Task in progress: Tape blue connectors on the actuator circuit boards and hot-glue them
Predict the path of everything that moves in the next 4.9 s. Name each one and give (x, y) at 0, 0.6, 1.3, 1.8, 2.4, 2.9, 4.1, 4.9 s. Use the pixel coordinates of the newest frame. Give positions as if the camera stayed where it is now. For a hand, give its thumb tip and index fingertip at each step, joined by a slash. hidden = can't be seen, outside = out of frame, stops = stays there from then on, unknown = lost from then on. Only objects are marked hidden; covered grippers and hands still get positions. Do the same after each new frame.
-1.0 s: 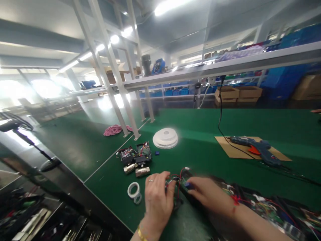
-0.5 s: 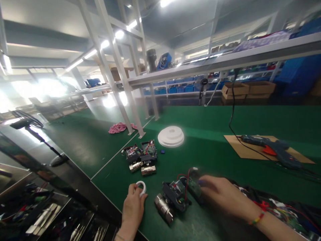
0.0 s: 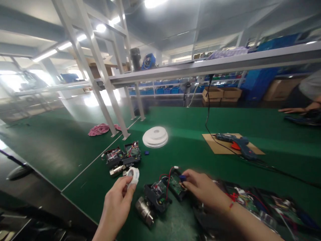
small white tape roll: (132, 177) (178, 177) (178, 175) (178, 174) (128, 180) (134, 190) (132, 185) (132, 185)
black valve actuator with circuit board: (158, 196) (158, 196) (158, 196) (158, 196) (158, 196) (158, 196) (163, 189) (164, 186)
small blue connector: (183, 178) (191, 178) (189, 177) (191, 175) (188, 174) (183, 184) (188, 183) (188, 183)
left hand: (135, 183)/(136, 180) (178, 183)/(181, 180) (179, 183)/(183, 179) (180, 180)/(184, 180) (129, 184)/(131, 182) (132, 193)/(132, 185) (182, 199)/(185, 195) (186, 196)/(186, 194)
right hand: (185, 182)/(182, 183) (189, 183)/(185, 183) (188, 180)/(187, 182) (190, 178)/(189, 182) (188, 177)/(184, 177) (186, 186)/(182, 189) (183, 181)/(185, 185) (188, 191)/(171, 167)

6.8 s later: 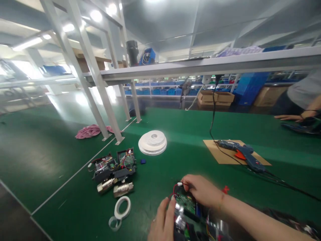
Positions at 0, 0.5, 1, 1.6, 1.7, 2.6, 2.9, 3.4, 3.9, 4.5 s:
black valve actuator with circuit board: (184, 214) hidden hidden (177, 224) stops
black valve actuator with circuit board: (125, 172) (125, 172) (131, 173) (144, 194) (141, 194) (155, 195) (151, 193) (149, 189) (143, 196) (143, 194)
small blue connector: hidden hidden hidden (150, 165) (150, 165) hidden hidden hidden (160, 187) (157, 181)
left hand: (180, 231)/(173, 201) (120, 204)/(115, 191) (106, 209)/(103, 195) (138, 207)/(129, 187) (136, 205)/(127, 188) (147, 210)/(147, 181) (142, 208)/(143, 179) (139, 204)/(142, 178) (150, 206)/(156, 191) (153, 204)/(153, 203)
right hand: (193, 191)/(186, 194) (143, 176)/(140, 168) (141, 179)/(139, 175) (154, 206)/(150, 200) (158, 173)/(155, 173) (158, 180)/(160, 176) (164, 183)/(165, 172) (162, 196)/(162, 190) (159, 197)/(154, 189) (156, 186)/(154, 183)

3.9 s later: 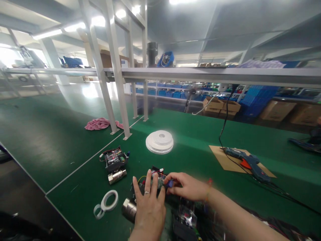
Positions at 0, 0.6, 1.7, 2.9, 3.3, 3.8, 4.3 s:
small white tape roll: (109, 200) (109, 200) (104, 200) (105, 199) (141, 171) (154, 171) (155, 172)
small blue connector: (171, 183) (168, 178) (163, 183) (163, 178) (165, 173) stops
left hand: (159, 200)/(165, 187) (162, 198)/(162, 198) (94, 216)/(108, 197) (97, 205)/(105, 203) (140, 177)/(141, 178) (154, 175)/(154, 176) (157, 176)/(157, 175)
right hand: (169, 192)/(164, 185) (166, 182)/(164, 179) (163, 187)/(161, 188) (163, 182)/(161, 180) (165, 177)/(163, 176) stops

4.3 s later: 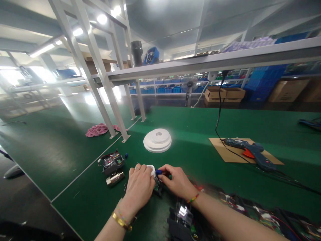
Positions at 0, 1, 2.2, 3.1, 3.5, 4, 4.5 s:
small white tape roll: (150, 171) (125, 169) (113, 192) stops
black valve actuator with circuit board: (154, 189) (154, 189) (143, 191) (143, 196) (140, 197) stops
small blue connector: (159, 172) (163, 169) (157, 178) (159, 179) (157, 183) stops
left hand: (151, 176)/(152, 175) (130, 179)/(129, 170) (153, 191)/(159, 188) (145, 186)/(153, 173) (146, 186)/(153, 173) (146, 185)/(154, 176) (147, 186)/(155, 175)
right hand: (160, 176)/(157, 175) (163, 172)/(162, 173) (162, 178)/(155, 179) (161, 178)/(155, 180) (160, 185)/(151, 187) (160, 184)/(151, 189) (159, 184)/(155, 184)

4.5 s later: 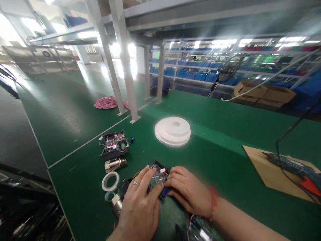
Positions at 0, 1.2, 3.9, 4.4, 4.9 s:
black valve actuator with circuit board: (141, 187) (168, 215) hidden hidden (155, 227)
black valve actuator with circuit board: (115, 151) (115, 151) hidden hidden (149, 168)
left hand: (153, 193)/(166, 181) (171, 236)/(159, 199) unknown
right hand: (168, 192)/(162, 189) (181, 213)/(185, 221) unknown

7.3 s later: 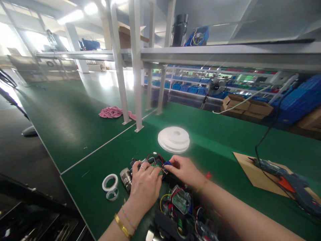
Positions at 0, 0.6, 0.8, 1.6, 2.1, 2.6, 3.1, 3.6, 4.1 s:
small white tape roll: (110, 182) (110, 182) (110, 182) (110, 181) (158, 157) (157, 157) (158, 159) (123, 152) (115, 174)
small blue connector: (168, 163) (164, 168) (166, 165) (166, 161) (167, 158) (165, 157) (164, 157) (167, 157) (163, 160)
left hand: (160, 175)/(162, 173) (162, 170)/(162, 176) (135, 170)/(129, 165) (109, 187)/(114, 187) (158, 161)/(160, 157) (157, 161)/(159, 158) (158, 162)/(160, 159) (128, 160)/(127, 154) (112, 172)/(115, 172)
right hand: (165, 166)/(169, 169) (165, 169)/(163, 169) (166, 166)/(166, 167) (166, 164)/(165, 162) (168, 161)/(167, 159) (167, 161)/(164, 159) (164, 159)/(164, 160) (167, 157)/(167, 159) (165, 163)/(162, 160)

